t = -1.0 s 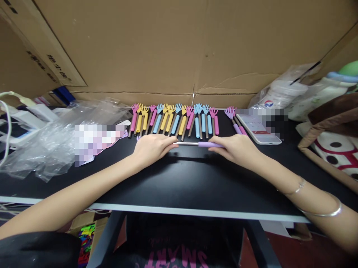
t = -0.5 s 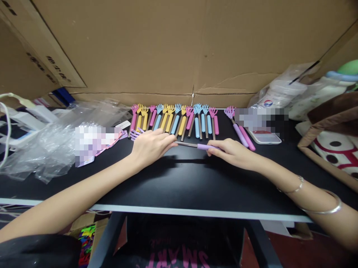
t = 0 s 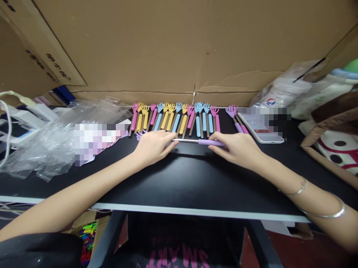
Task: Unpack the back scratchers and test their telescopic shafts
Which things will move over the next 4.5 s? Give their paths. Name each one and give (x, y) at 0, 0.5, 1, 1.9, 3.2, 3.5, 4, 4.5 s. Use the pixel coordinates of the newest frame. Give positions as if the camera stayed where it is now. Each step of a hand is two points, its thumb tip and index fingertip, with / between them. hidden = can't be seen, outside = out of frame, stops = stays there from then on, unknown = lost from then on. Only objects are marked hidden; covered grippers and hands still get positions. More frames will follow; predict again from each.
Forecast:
purple telescopic back scratcher: (185, 140) (182, 138) (182, 138) (186, 141) (183, 145) (183, 145) (184, 145) (186, 147)
left hand: (177, 142)/(172, 142) (177, 138)/(171, 137) (176, 139)/(172, 136) (177, 142)/(175, 142) (178, 144)/(172, 144) (177, 146)/(174, 144) (179, 146)/(180, 142) (179, 148)/(179, 152)
right hand: (210, 146)/(212, 144) (209, 143)/(212, 139) (210, 144)/(212, 142) (210, 143)/(212, 140) (207, 148)/(214, 152) (207, 150)/(211, 152) (207, 149)/(209, 147) (208, 150)/(210, 145)

